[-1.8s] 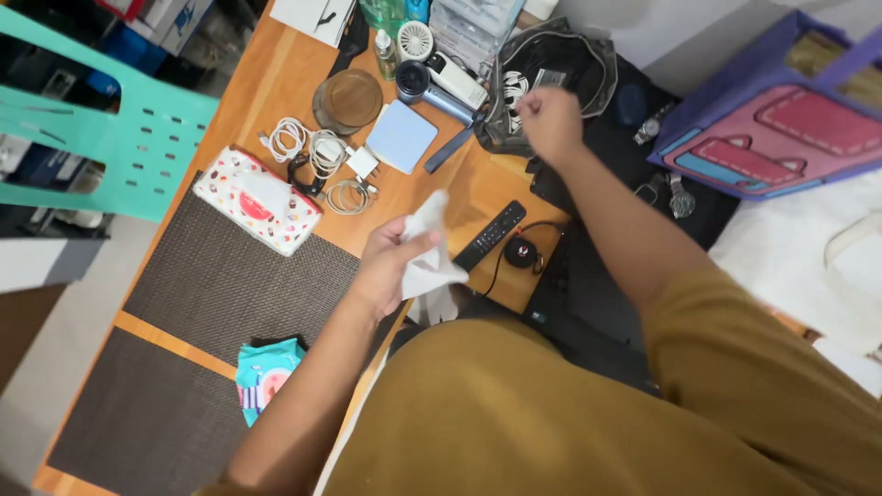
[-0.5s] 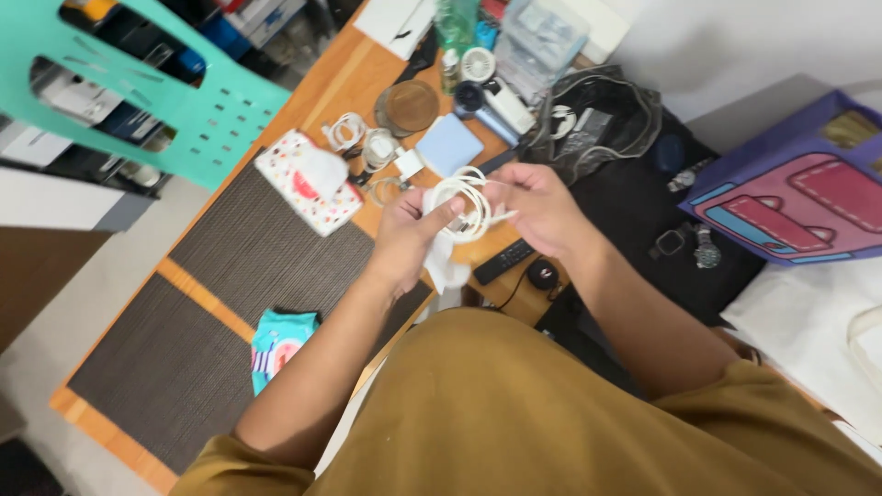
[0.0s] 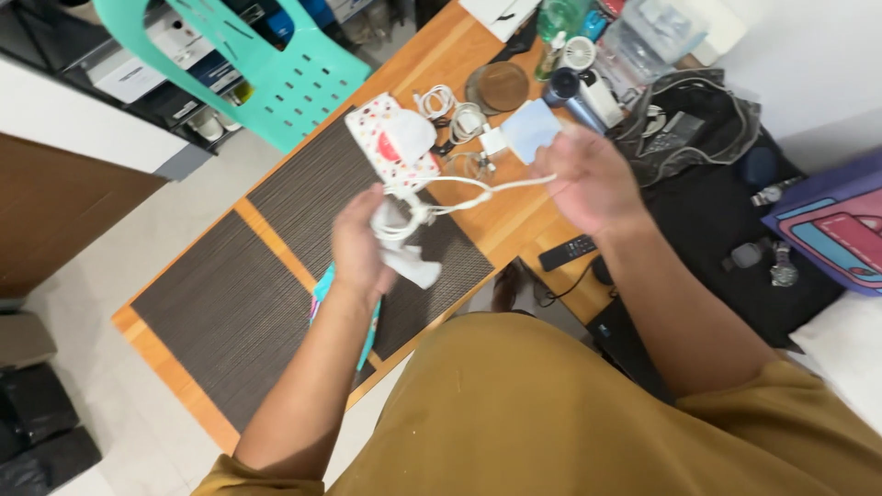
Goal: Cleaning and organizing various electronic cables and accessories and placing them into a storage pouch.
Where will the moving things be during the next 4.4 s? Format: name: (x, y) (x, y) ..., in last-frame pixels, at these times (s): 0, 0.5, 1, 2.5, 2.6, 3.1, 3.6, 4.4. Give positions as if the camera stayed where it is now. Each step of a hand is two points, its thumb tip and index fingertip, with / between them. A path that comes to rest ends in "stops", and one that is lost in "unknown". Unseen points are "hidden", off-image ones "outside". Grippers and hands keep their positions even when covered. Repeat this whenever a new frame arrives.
white wet wipe: (405, 254) (299, 294) (318, 285) (455, 283) (461, 277) (407, 269) (450, 266) (408, 269)
white charging cable: (430, 207) (390, 232) (397, 245) (380, 281) (381, 278) (491, 181) (551, 259) (556, 237)
left hand: (376, 189)/(388, 195) (261, 248)/(273, 248) (291, 249)/(297, 248) (471, 220)/(477, 209) (477, 222)/(482, 231) (408, 234)/(421, 238) (459, 224)/(466, 239) (411, 243)/(424, 241)
right hand: (564, 138)/(570, 159) (699, 98)/(666, 99) (497, 191)/(472, 168) (481, 208)/(469, 205) (488, 203)/(475, 198) (869, 36)/(844, 34) (502, 223)/(504, 226) (621, 162)/(613, 160)

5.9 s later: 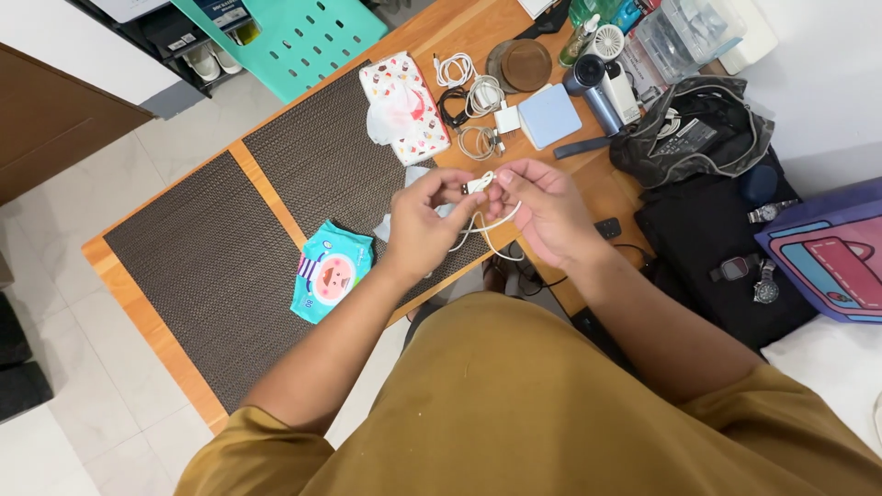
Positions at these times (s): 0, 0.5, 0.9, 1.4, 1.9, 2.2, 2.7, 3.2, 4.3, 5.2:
white charging cable: (488, 214) (479, 216) (491, 193) (515, 247) (482, 161) (527, 237) (532, 237) (504, 184) (447, 167) (475, 209)
left hand: (481, 200)/(471, 177) (462, 189)/(473, 191) (470, 189)/(481, 194) (465, 228)/(450, 225) (499, 207)/(530, 228) (500, 225)/(497, 266) (520, 223)/(508, 239) (509, 190)/(501, 204) (478, 177)/(482, 181) (486, 186)/(470, 207)
right hand: (506, 176)/(497, 179) (488, 203)/(489, 193) (518, 188)/(508, 188) (535, 192)/(533, 191) (481, 267)/(469, 280) (552, 207)/(548, 214) (570, 226)/(566, 237) (539, 218)/(540, 230) (475, 261)/(477, 262) (492, 196)/(480, 191)

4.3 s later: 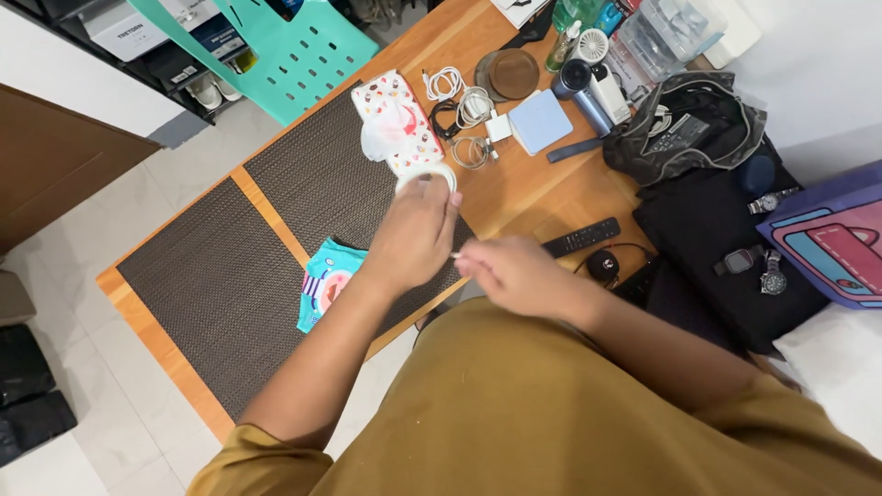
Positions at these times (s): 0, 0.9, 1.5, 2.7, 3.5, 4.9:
white wet wipe: (413, 197) (413, 197) (413, 197) (413, 197) (426, 208) (647, 147)
white charging cable: (429, 179) (460, 217) (481, 221) (480, 231) (496, 190) (496, 163)
white charging cable: (659, 121) (659, 121) (659, 121) (659, 121) (659, 121) (696, 90)
left hand: (454, 188)/(461, 191) (467, 195)/(454, 217) (469, 191)/(470, 216) (468, 226)/(473, 223) (413, 244)/(396, 211) (541, 199)/(549, 187)
right hand: (467, 268)/(469, 269) (477, 204)/(465, 200) (470, 220)/(470, 219) (494, 218)/(488, 212) (497, 210)/(493, 203) (687, 106)/(687, 88)

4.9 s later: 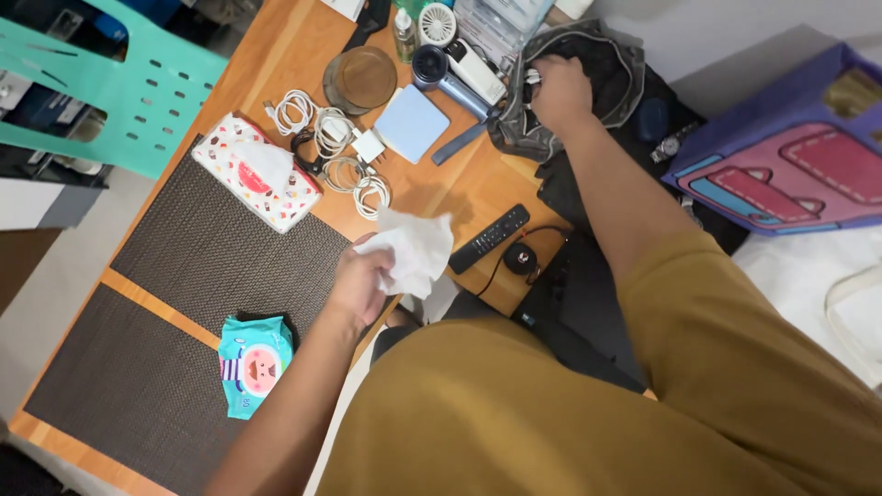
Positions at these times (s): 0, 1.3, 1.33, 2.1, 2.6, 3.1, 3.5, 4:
white wet wipe: (413, 251) (172, 454) (162, 461) (113, 398) (135, 428) (137, 453) (238, 417) (183, 458)
white charging cable: (532, 80) (259, 351) (252, 355) (180, 339) (242, 341) (207, 376) (209, 384) (210, 392)
left hand: (390, 261)/(401, 239) (262, 329)/(284, 337) (252, 335)/(273, 344) (72, 366)/(108, 365) (146, 367)/(113, 368) (216, 378)/(221, 389) (245, 332)/(266, 334) (232, 379)/(249, 371)
right hand: (540, 87)/(534, 67) (281, 308)/(279, 291) (278, 313)/(271, 295) (352, 305)/(357, 292) (338, 296)/(326, 291) (252, 352)/(242, 339) (231, 375)/(222, 367) (277, 337)/(272, 329)

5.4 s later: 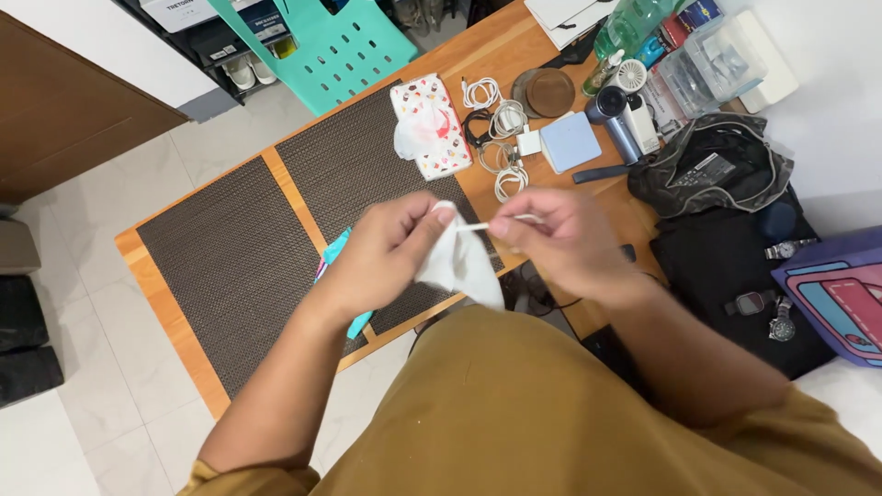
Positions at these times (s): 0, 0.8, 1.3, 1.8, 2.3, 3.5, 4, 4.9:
white wet wipe: (462, 262) (328, 232) (487, 258) (421, 222) (413, 213) stops
white charging cable: (482, 226) (539, 154) (631, 255) (541, 253) (531, 262) (534, 238) (510, 255) (484, 235)
left hand: (450, 214)/(436, 242) (312, 183)/(327, 203) (483, 212)/(482, 235) (426, 220)/(417, 225) (487, 195)/(484, 235) (534, 222)/(539, 287) (484, 247)/(480, 308) (490, 233)/(475, 243)
right hand: (497, 230)/(494, 231) (759, 127)/(771, 134) (496, 251)/(485, 209) (528, 242)/(526, 238) (508, 220)/(499, 222) (603, 235)/(579, 225) (567, 223)/(558, 228) (500, 254)/(506, 252)

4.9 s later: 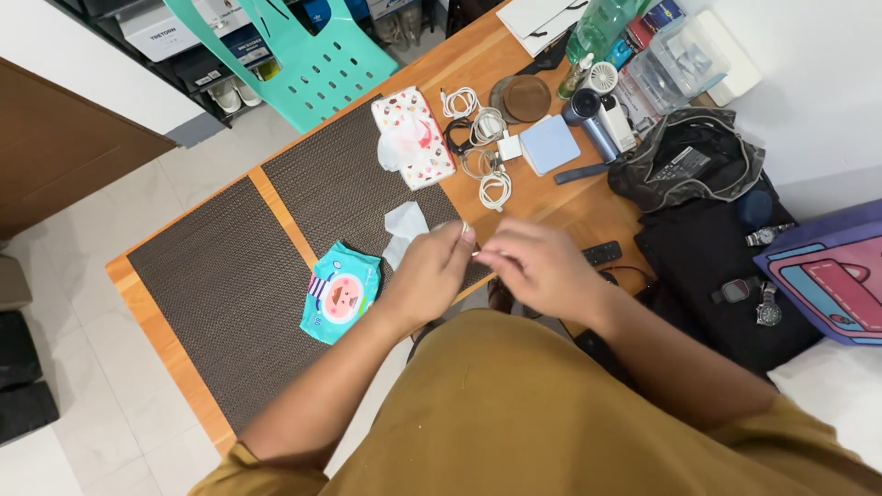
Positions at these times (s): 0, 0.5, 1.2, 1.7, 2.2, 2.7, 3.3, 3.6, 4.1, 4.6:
white charging cable: (469, 241) (471, 238) (474, 246) (470, 229) (474, 225) (444, 245) (421, 240) (391, 247) (375, 258) (378, 257)
left hand: (475, 239)/(461, 250) (454, 202)/(454, 226) (469, 205)/(466, 234) (461, 192)/(463, 220) (474, 200)/(477, 223) (429, 230)/(432, 256) (387, 250)/(393, 258) (365, 239)/(380, 242) (366, 240)/(363, 240) (370, 247)/(363, 239)
right hand: (485, 259)/(491, 256) (490, 211)/(484, 214) (498, 224)/(484, 217) (492, 211)/(483, 209) (484, 217)/(472, 216) (442, 229)/(435, 219) (427, 226)/(429, 222) (392, 240)/(396, 238) (386, 237)/(389, 229) (393, 248)/(398, 238)

